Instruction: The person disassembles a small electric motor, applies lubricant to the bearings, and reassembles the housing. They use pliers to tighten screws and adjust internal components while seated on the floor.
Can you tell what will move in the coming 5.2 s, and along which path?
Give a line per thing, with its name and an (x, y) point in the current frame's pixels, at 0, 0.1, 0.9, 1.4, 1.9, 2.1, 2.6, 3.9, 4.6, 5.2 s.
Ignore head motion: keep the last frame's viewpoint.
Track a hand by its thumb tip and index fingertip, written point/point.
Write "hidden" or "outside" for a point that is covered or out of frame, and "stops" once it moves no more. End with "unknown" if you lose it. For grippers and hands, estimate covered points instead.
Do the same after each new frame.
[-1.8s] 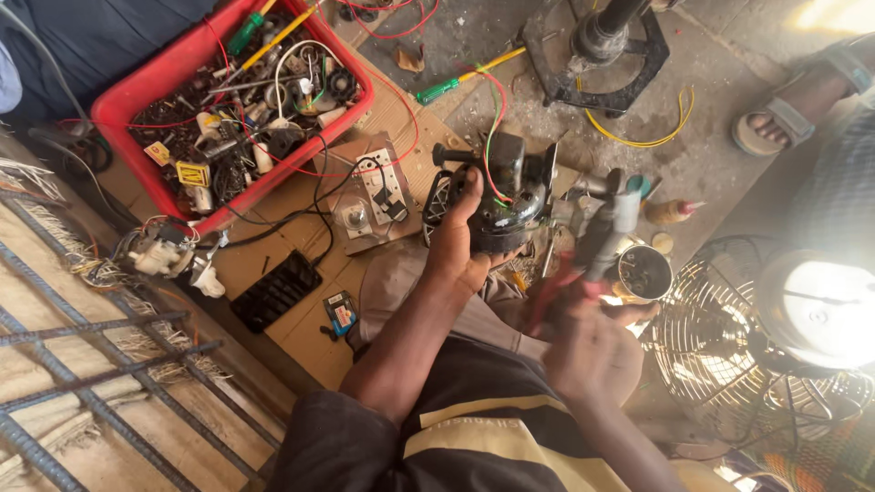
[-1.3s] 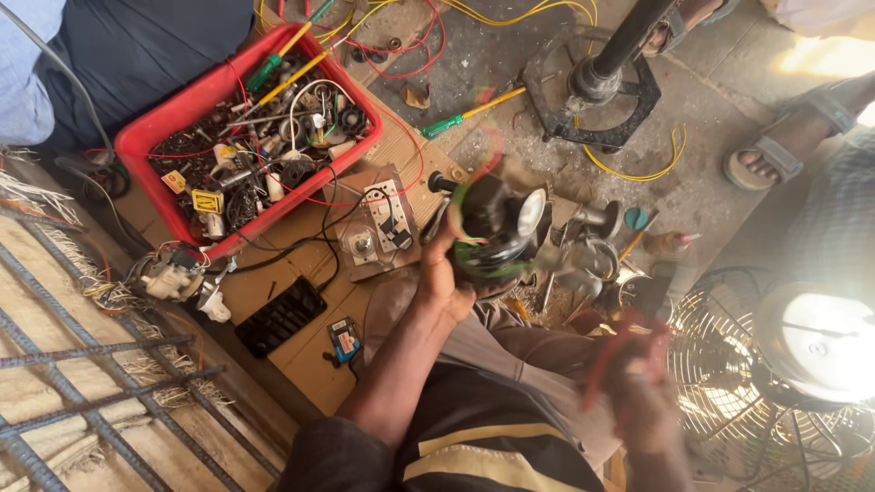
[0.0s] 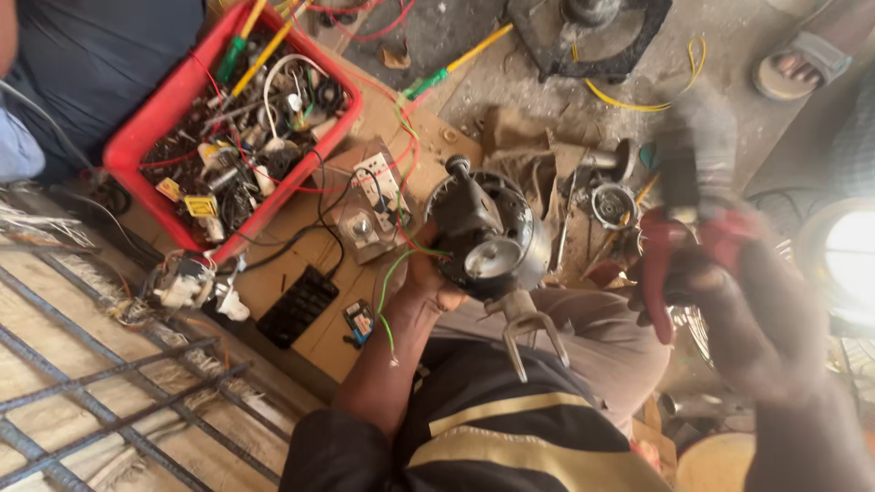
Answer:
black electric fan motor: (487, 243) (487, 240) (501, 242) (513, 220) (497, 233) (494, 226) (482, 188) (509, 206) (504, 210) (500, 211)
red-handled combination pliers: (694, 225) (664, 268) (647, 250) (680, 267) (703, 260) (628, 258) (644, 275) (570, 265) (596, 258) (624, 277)
left hand: (436, 210)/(478, 214) (436, 207)/(477, 212) (478, 247)/(485, 192) (527, 267)/(490, 154) (505, 271)/(494, 177) (491, 231)/(476, 163) (444, 178)/(473, 170) (486, 183)/(497, 178) (472, 198)/(493, 189) (459, 193)/(483, 189)
right hand: (646, 304)/(619, 276) (646, 304)/(625, 272) (661, 300)/(658, 246) (682, 301)/(653, 265) (653, 294)/(624, 255) (638, 274)/(623, 253) (646, 325)/(649, 285) (568, 298)/(569, 271) (638, 306)/(609, 293) (623, 328)/(618, 334)

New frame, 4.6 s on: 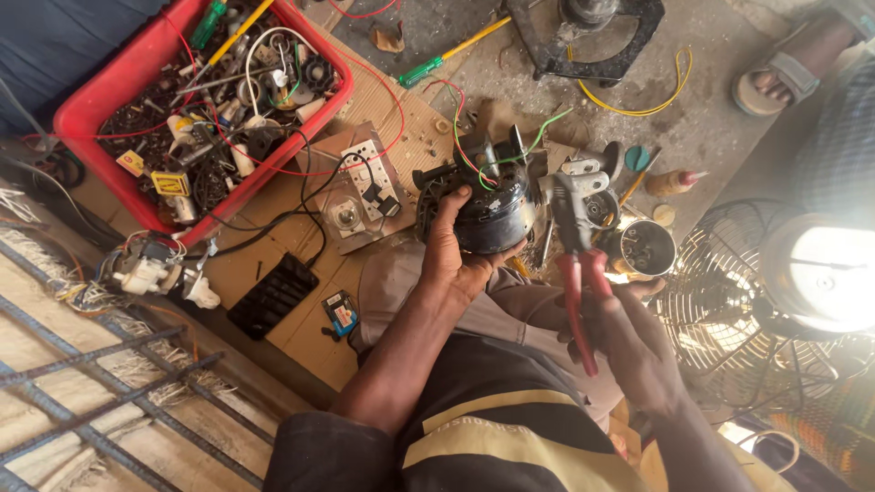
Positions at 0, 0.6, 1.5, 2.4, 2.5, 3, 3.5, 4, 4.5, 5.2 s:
black electric fan motor: (492, 205) (487, 206) (488, 192) (504, 185) (504, 188) (504, 196) (498, 191) (502, 192) (501, 194) (488, 208)
red-handled combination pliers: (580, 257) (603, 275) (571, 255) (552, 295) (552, 298) (559, 278) (553, 290) (563, 297) (590, 385) (577, 371)
brown cloth rag: (498, 120) (498, 120) (498, 120) (498, 120) (498, 120) (498, 120) (498, 120) (498, 120) (498, 120) (565, 147)
left hand: (463, 191)/(482, 183) (449, 185)/(470, 182) (456, 198)/(401, 169) (508, 236)/(491, 142) (505, 238)/(491, 144) (506, 243)/(490, 151) (506, 239)/(485, 147) (504, 238)/(489, 148) (515, 240)/(476, 151) (510, 250)/(456, 184)
right hand: (619, 305)/(590, 291) (602, 326)/(594, 331) (565, 329)/(556, 308) (555, 364)/(564, 343) (559, 368)/(566, 340) (575, 348)/(562, 306) (597, 374)/(556, 328) (597, 392)/(585, 356) (636, 451)/(633, 445) (567, 213)/(562, 207)

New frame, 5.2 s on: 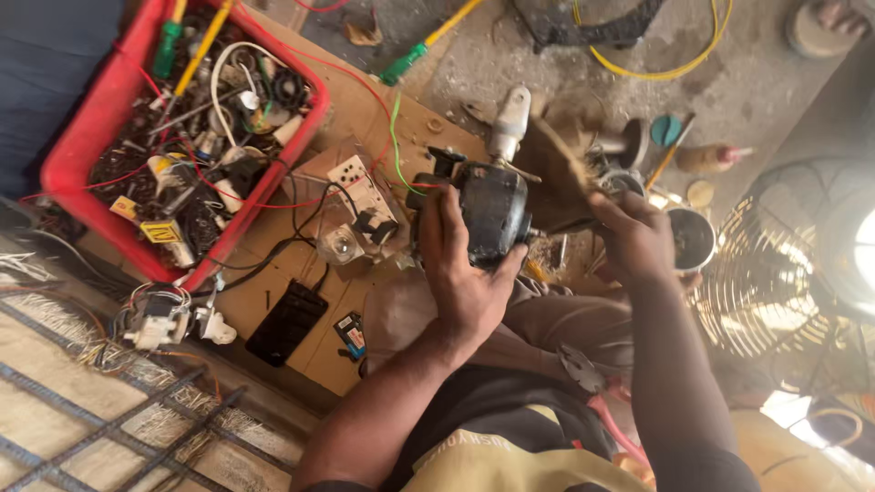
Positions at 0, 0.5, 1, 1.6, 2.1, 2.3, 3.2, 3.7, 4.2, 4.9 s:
brown cloth rag: (558, 171) (551, 188) (567, 187) (569, 202) (576, 200) (575, 199) stops
right hand: (584, 194)/(577, 186) (536, 230)/(534, 216) (537, 229)/(537, 218) (537, 232)/(540, 218) (549, 210)/(541, 242) (535, 230)/(531, 233) (542, 219)/(532, 239) (542, 225)/(534, 242) (549, 218)/(532, 241) (547, 217)/(526, 243)

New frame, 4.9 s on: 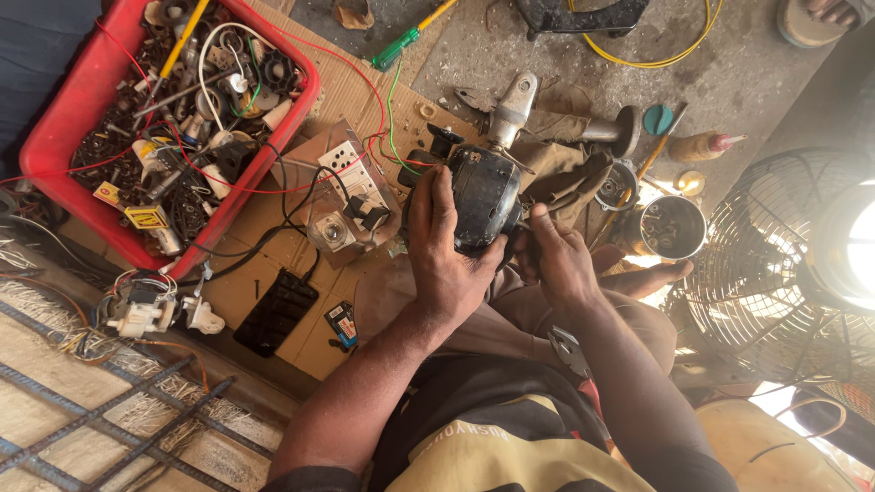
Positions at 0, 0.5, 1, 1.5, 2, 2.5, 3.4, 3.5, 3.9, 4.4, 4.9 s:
black electric fan motor: (484, 195) (483, 195) (483, 197) (483, 197) (479, 202) (475, 207) (477, 206) (478, 205) (475, 210) (460, 216) (453, 220)
brown cloth rag: (563, 180) (563, 174) (566, 179) (563, 179) (562, 183) (560, 187) (559, 183) (559, 182) (561, 190) (551, 201) (548, 32)
left hand: (500, 238)/(441, 166) (500, 238)/(442, 168) (499, 239)/(444, 167) (498, 238)/(442, 168) (492, 243)/(438, 171) (488, 252)/(437, 175) (488, 249)/(439, 172) (486, 249)/(438, 172) (480, 252)/(437, 171) (448, 260)/(443, 167) (420, 268)/(441, 177)
right hand: (539, 208)/(518, 235) (530, 234)/(534, 213) (538, 210)/(526, 239) (522, 234)/(527, 226) (523, 223)/(514, 247) (507, 254)/(516, 242) (515, 244)/(516, 246) (523, 235)/(514, 252) (508, 244)/(500, 257) (536, 199)/(548, 196) (571, 2)/outside

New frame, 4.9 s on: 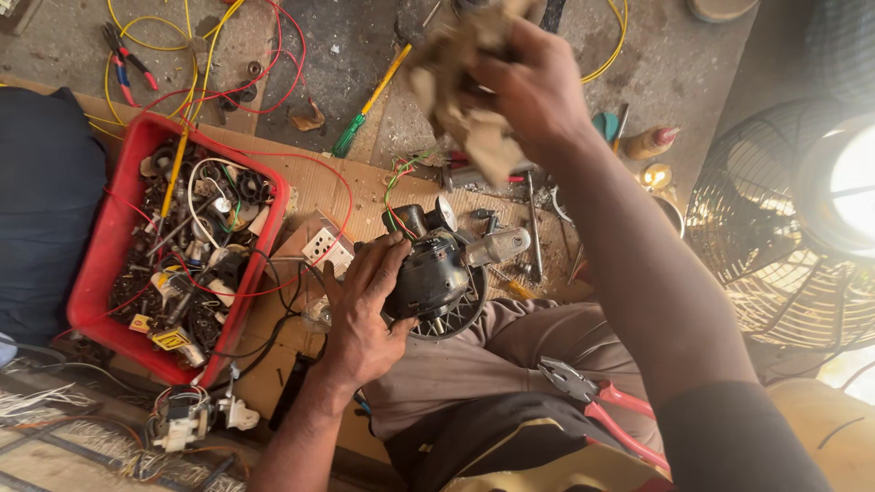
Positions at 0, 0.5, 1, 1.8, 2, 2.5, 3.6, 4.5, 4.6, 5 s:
black electric fan motor: (429, 273) (429, 285) (439, 300) (447, 288) (441, 283) (441, 283) (448, 275) (444, 276) (444, 276) (438, 270)
brown cloth rag: (468, 85) (374, 139) stops
long thin bolt: hidden hidden hidden hidden (646, 228) (475, 359) (444, 316) (429, 299) (428, 299) (415, 291)
left hand: (415, 323)/(405, 239) (406, 328)/(412, 255) (380, 333)/(455, 304) (420, 331)/(449, 277) (422, 323)/(417, 281) (456, 372)/(458, 355) (421, 334)/(427, 322) (450, 310)/(454, 306) (452, 310)/(455, 301) (433, 299)/(435, 288)
right hand: (470, 62)/(464, 45) (515, 150)/(515, 149) (560, 267)/(567, 273) (610, 257)/(618, 230) (643, 261)/(656, 198) (509, 346)/(498, 332) (499, 311)/(488, 234) (487, 315)/(487, 233) (485, 315)/(485, 233) (492, 295)/(484, 217)

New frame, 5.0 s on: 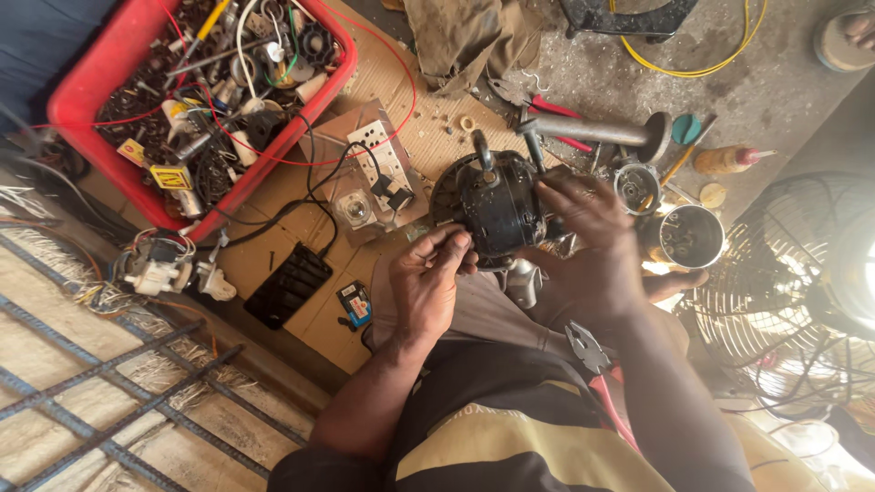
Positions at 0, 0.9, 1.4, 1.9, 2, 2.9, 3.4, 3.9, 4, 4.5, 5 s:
black electric fan motor: (503, 206) (454, 211) (444, 216) (442, 217) (442, 217) (441, 216) (440, 217) (438, 215) (439, 215) (445, 211) (460, 203)
left hand: (462, 239)/(465, 229) (383, 207)/(391, 196) (374, 205)/(386, 196) (370, 210)/(380, 197) (370, 209)/(378, 194) (367, 209)/(377, 195) (367, 207)/(379, 199) (366, 208)/(376, 198) (365, 207)/(377, 198) (368, 208)/(382, 199) (464, 240)/(429, 193)
right hand: (523, 255)/(556, 174) (470, 255)/(503, 196) (452, 262)/(484, 212) (446, 263)/(478, 215) (445, 262)/(477, 214) (442, 263)/(476, 213) (441, 264)/(474, 214) (440, 262)/(471, 212) (440, 262)/(471, 212) (447, 257)/(479, 208) (467, 250)/(503, 205)

